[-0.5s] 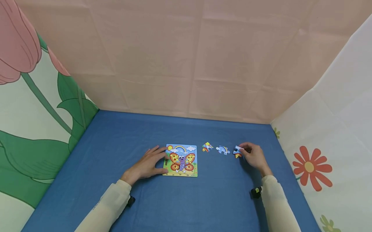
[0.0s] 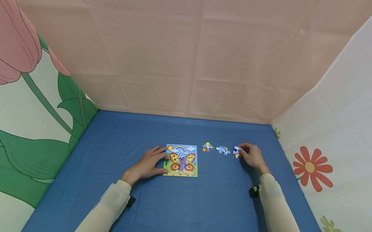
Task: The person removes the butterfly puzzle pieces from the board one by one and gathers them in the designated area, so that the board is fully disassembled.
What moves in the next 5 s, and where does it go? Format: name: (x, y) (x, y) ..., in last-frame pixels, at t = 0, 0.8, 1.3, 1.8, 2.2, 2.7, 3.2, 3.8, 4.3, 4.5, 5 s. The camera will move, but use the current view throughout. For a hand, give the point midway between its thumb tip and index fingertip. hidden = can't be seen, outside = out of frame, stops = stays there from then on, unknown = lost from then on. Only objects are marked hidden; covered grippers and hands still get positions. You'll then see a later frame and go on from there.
right hand: (237, 148) (237, 147) (228, 144) (207, 148) (192, 152) (176, 156) (171, 158) stops

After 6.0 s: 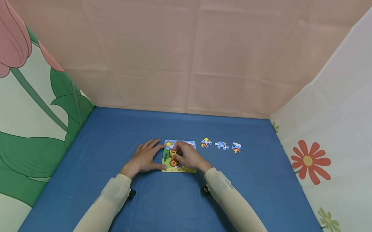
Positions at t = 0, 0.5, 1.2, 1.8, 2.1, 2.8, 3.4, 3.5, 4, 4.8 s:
green and yellow wing puzzle piece: (170, 153) (170, 154) (172, 153) (184, 155) (193, 155) (205, 156) stops
right hand: (171, 153) (171, 153) (173, 153) (185, 154) (193, 156) (205, 155) (206, 154) (205, 154) (205, 155) (201, 153)

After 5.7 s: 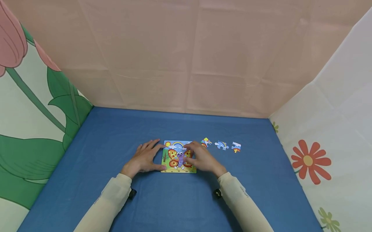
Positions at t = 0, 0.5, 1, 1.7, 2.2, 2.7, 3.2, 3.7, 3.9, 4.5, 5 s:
purple butterfly face puzzle piece: (180, 156) (180, 156) (180, 156) (180, 156) (180, 155) (181, 155) (181, 153) (181, 155) (181, 156) (187, 156) (198, 156)
right hand: (181, 153) (177, 153) (177, 154) (175, 155) (176, 155) (176, 155) (176, 154) (178, 152) (179, 151) (186, 149) (197, 149)

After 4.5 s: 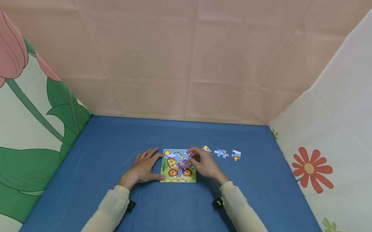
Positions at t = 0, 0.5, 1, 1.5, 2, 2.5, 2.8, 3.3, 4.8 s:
purple butterfly face puzzle piece: (187, 164) (198, 164) (210, 165) (220, 167) (221, 166) (221, 166) (221, 166) (221, 166) hidden
right hand: (185, 157) (197, 157) (209, 160) (220, 162) (221, 161) (220, 161) (220, 161) (220, 161) (200, 161)

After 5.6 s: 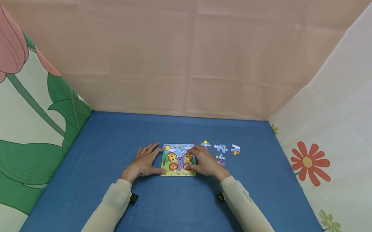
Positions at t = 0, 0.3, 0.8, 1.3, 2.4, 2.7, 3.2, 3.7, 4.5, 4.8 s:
yellow wing puzzle piece with purple tab: (189, 158) (189, 158) (188, 159) (188, 158) (188, 158) (189, 157) (189, 157) (188, 157) (198, 157) (206, 158)
right hand: (184, 159) (183, 159) (182, 161) (182, 161) (183, 160) (183, 158) (185, 156) (186, 155) (198, 155) (207, 157)

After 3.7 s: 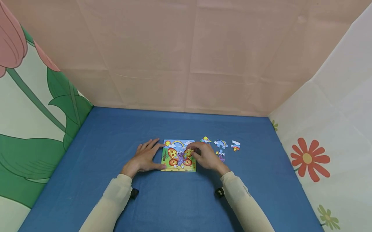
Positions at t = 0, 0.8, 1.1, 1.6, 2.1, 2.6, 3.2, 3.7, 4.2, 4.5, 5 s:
yellow wing puzzle piece with purple tab: (188, 153) (199, 153) (206, 154) (221, 156) (233, 158) stops
right hand: (186, 151) (198, 152) (207, 153) (223, 155) (235, 156) (236, 157) (235, 157) (236, 155) (227, 153) (213, 154) (193, 155)

